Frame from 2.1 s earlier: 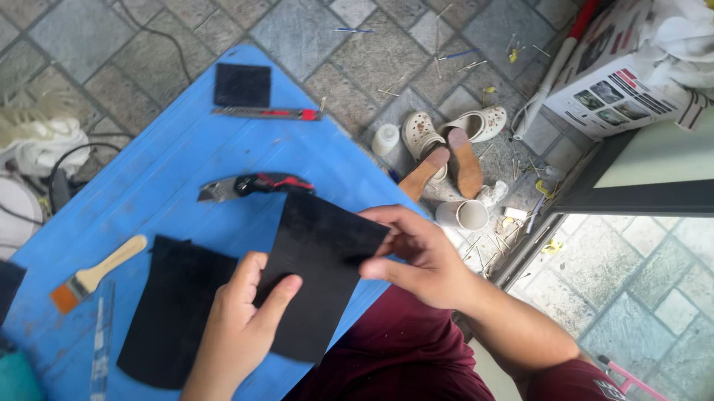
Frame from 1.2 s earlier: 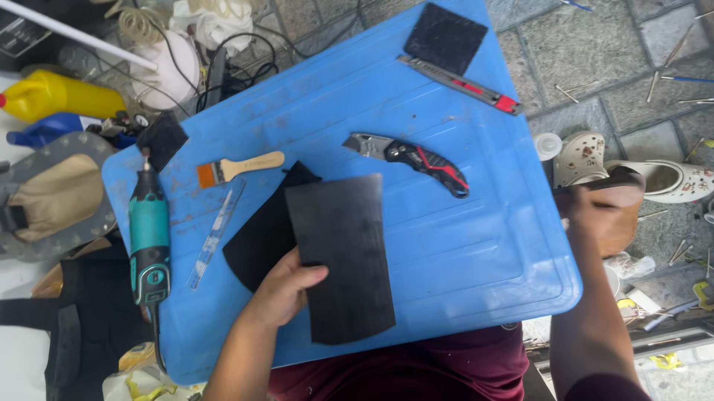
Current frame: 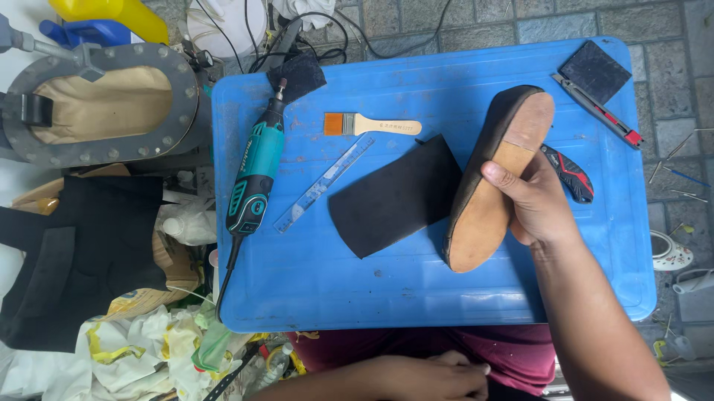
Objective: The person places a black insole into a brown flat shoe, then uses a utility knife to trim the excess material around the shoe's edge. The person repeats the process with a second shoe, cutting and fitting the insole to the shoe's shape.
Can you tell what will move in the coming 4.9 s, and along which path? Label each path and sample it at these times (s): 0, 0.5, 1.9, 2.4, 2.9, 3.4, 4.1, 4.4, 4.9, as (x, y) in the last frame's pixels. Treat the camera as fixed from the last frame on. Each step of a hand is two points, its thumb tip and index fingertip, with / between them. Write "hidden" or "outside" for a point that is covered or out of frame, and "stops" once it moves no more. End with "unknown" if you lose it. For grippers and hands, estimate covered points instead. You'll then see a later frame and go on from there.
black rubber sole sheet: (429, 236) (429, 212) (444, 206) (451, 195) (461, 178) (451, 179) (409, 190) (386, 185) (445, 195)
brown flat shoe with gold buckle: (499, 178) (457, 147) (455, 131) (466, 112) (492, 99) (488, 151) (441, 152) (414, 159) (404, 162)
left hand: outside (398, 191)/(394, 162) (413, 193)/(407, 182) (421, 204)/(413, 193) (422, 197)/(418, 192) (441, 213)/(436, 176) (412, 208)/(415, 165) (428, 216)/(413, 165) (399, 213)/(390, 162)
right hand: (488, 167)/(491, 139) (469, 172)/(465, 141) (476, 166)/(456, 147) (489, 149)/(470, 138) (510, 135)/(479, 127) (512, 148)/(475, 130) (452, 199)/(439, 142) (453, 217)/(426, 174) (454, 190)/(442, 160)

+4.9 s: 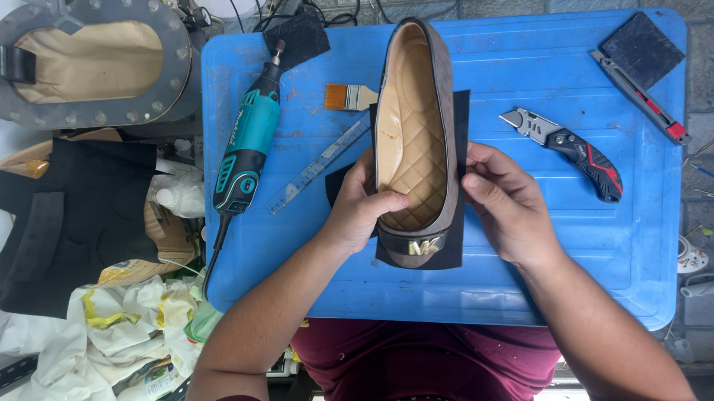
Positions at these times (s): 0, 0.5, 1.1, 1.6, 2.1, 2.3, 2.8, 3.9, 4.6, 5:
black rubber sole sheet: (455, 184) (459, 210) (459, 199) (461, 184) (466, 173) (468, 174) (463, 177) (475, 161) (422, 224) (437, 220)
brown flat shoe with gold buckle: (415, 145) (423, 169) (412, 168) (414, 157) (423, 163) (425, 164) (418, 162) (431, 148) (429, 184) (455, 251)
left hand: (404, 200)/(398, 144) (390, 215)/(412, 159) (416, 209)/(359, 117) (421, 201)/(363, 121) (429, 208)/(373, 123) (428, 211)/(375, 125) (421, 206)/(371, 116) (409, 196)/(388, 129) (332, 154)/(337, 96) (420, 246)/(410, 171)
right hand: (467, 179)/(456, 146) (477, 191)/(467, 157) (480, 202)/(451, 159) (480, 191)/(442, 161) (439, 221)/(449, 156) (440, 223)/(451, 159) (471, 237)/(437, 157) (454, 196)/(452, 145) (458, 196)/(438, 170) (457, 235)/(424, 214)

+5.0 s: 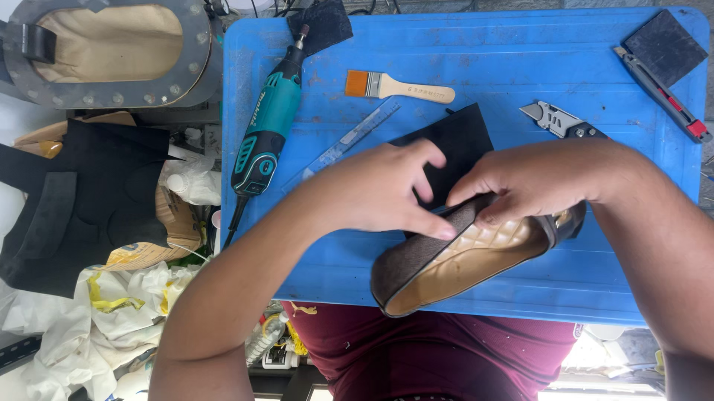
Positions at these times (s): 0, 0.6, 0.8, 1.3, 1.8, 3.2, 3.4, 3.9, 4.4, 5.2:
black rubber sole sheet: (457, 214) (467, 130) (531, 102) (460, 110) (445, 102) (428, 86) (432, 85) (438, 94) (438, 104) (443, 100)
brown flat shoe with gold buckle: (474, 245) (445, 222) (433, 212) (420, 146) (412, 142) (402, 131) (404, 132) (407, 143) (405, 147) (413, 158)
black and red folding utility knife: (575, 130) (575, 130) (575, 130) (575, 130) (595, 118) (495, 155) (489, 170) (481, 186) stops
left hand: (441, 238)/(432, 165) (455, 214)/(443, 196) (448, 202)/(457, 174) (423, 144)/(424, 122) (412, 134)/(413, 119) (397, 114)/(411, 102) (407, 123)/(415, 108) (411, 133)/(416, 112) (423, 162)/(409, 120) (427, 170)/(412, 119)
right hand: (476, 230)/(442, 209) (457, 205)/(443, 163) (447, 186)/(431, 141) (569, 137)/(596, 108) (557, 142)/(578, 123) (539, 175)/(497, 134) (496, 202)/(481, 155) (476, 219)/(462, 181) (487, 220)/(468, 180) (483, 228)/(468, 187)

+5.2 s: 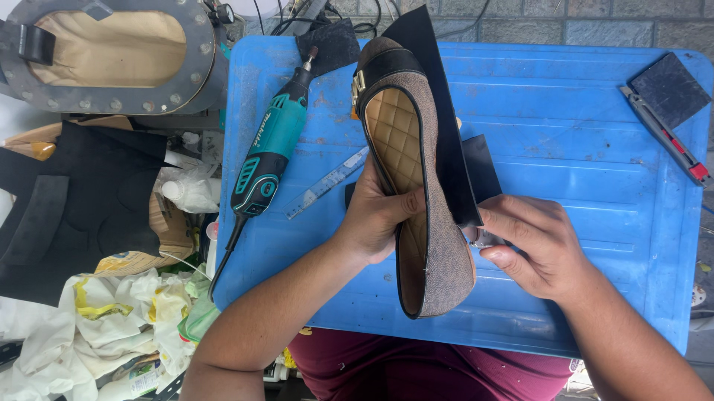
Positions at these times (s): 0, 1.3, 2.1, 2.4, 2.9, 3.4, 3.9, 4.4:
black rubber sole sheet: (445, 123) (455, 130) (456, 128) (458, 134) (465, 143) (476, 155) (465, 142) (462, 139)
brown flat shoe with gold buckle: (413, 178) (419, 182) (420, 183) (420, 185) (426, 188) (429, 202) (428, 190) (422, 192)
black and red folding utility knife: (488, 236) (489, 235) (492, 234) (491, 233) (493, 230) (492, 231) (492, 222) (492, 224)
left hand: (426, 193)/(413, 139) (434, 199)/(415, 142) (435, 204)/(418, 143) (434, 202)/(424, 149) (436, 201)/(439, 165) (442, 206)/(448, 173) (436, 197)/(436, 162) (438, 205)/(424, 154)
right hand: (481, 255)/(467, 212) (479, 250)/(476, 207) (478, 248)/(477, 205) (480, 249)/(478, 206) (476, 249)/(478, 205) (480, 252)/(478, 209) (473, 236)/(476, 196) (479, 238)/(473, 199)

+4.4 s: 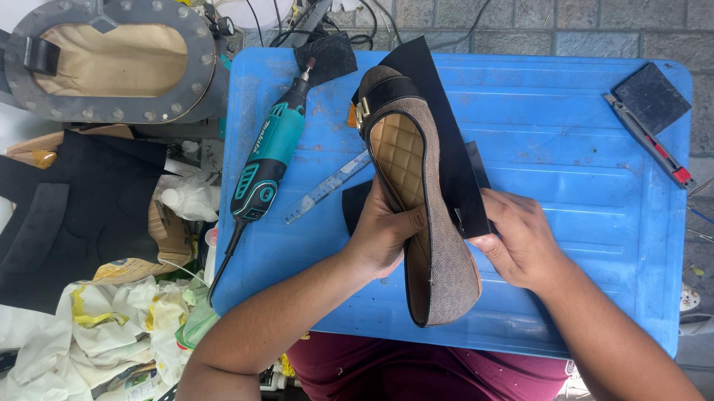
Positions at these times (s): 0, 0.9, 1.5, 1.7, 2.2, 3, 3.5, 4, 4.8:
black rubber sole sheet: (453, 145) (461, 149) (467, 155) (469, 158) (489, 141) (472, 64) (478, 136) (465, 144) (472, 151)
brown flat shoe with gold buckle: (415, 196) (425, 205) (431, 213) (433, 216) (444, 197) (467, 180) (435, 183) (429, 199) (433, 207)
black and red folding utility knife: (482, 226) (464, 216) (469, 215) (470, 214) hidden hidden (472, 210) (465, 206) (472, 210)
left hand: (430, 208)/(417, 159) (441, 222)/(426, 168) (446, 231)/(432, 176) (448, 233)/(435, 179) (475, 225)/(420, 152) (433, 179)/(420, 157) (418, 167)/(414, 144) (434, 178)/(425, 142) (439, 185)/(430, 150)
right hand: (470, 240)/(464, 202) (475, 230)/(467, 196) (469, 223)/(470, 194) (470, 222)/(471, 192) (469, 216)/(478, 174) (492, 166)/(474, 139) (469, 208)/(468, 189) (462, 213)/(465, 184) (466, 208)/(471, 184)

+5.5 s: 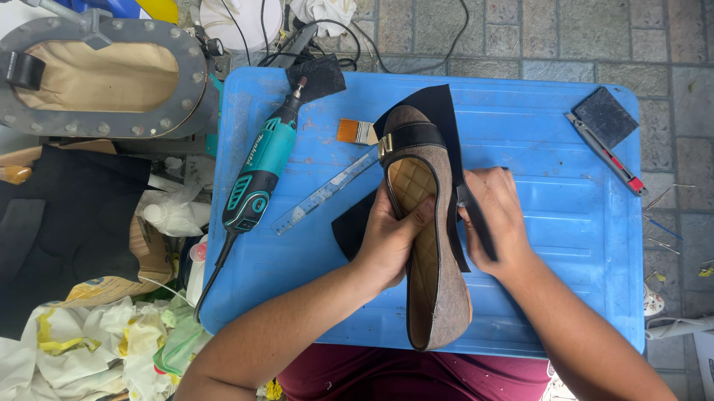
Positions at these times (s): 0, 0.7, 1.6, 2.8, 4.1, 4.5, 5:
black rubber sole sheet: (451, 150) (452, 151) (466, 156) (484, 167) (489, 180) (494, 185) (497, 189)
brown flat shoe with gold buckle: (424, 226) (425, 227) (431, 233) (439, 240) (432, 248) (431, 251) (428, 254)
black and red folding utility knife: (462, 205) (464, 199) (478, 194) (502, 192) (503, 197) stops
left hand: (430, 199)/(419, 168) (434, 205)/(418, 166) (445, 216)/(426, 171) (454, 232)/(443, 179) (443, 217)/(430, 170) (446, 222)/(434, 171) (447, 227)/(438, 180)
right hand: (459, 202)/(458, 170) (464, 198)/(461, 167) (475, 193)/(469, 160) (493, 193)/(484, 160) (493, 196)/(486, 167) (500, 195)/(490, 165) (500, 193)/(491, 167)

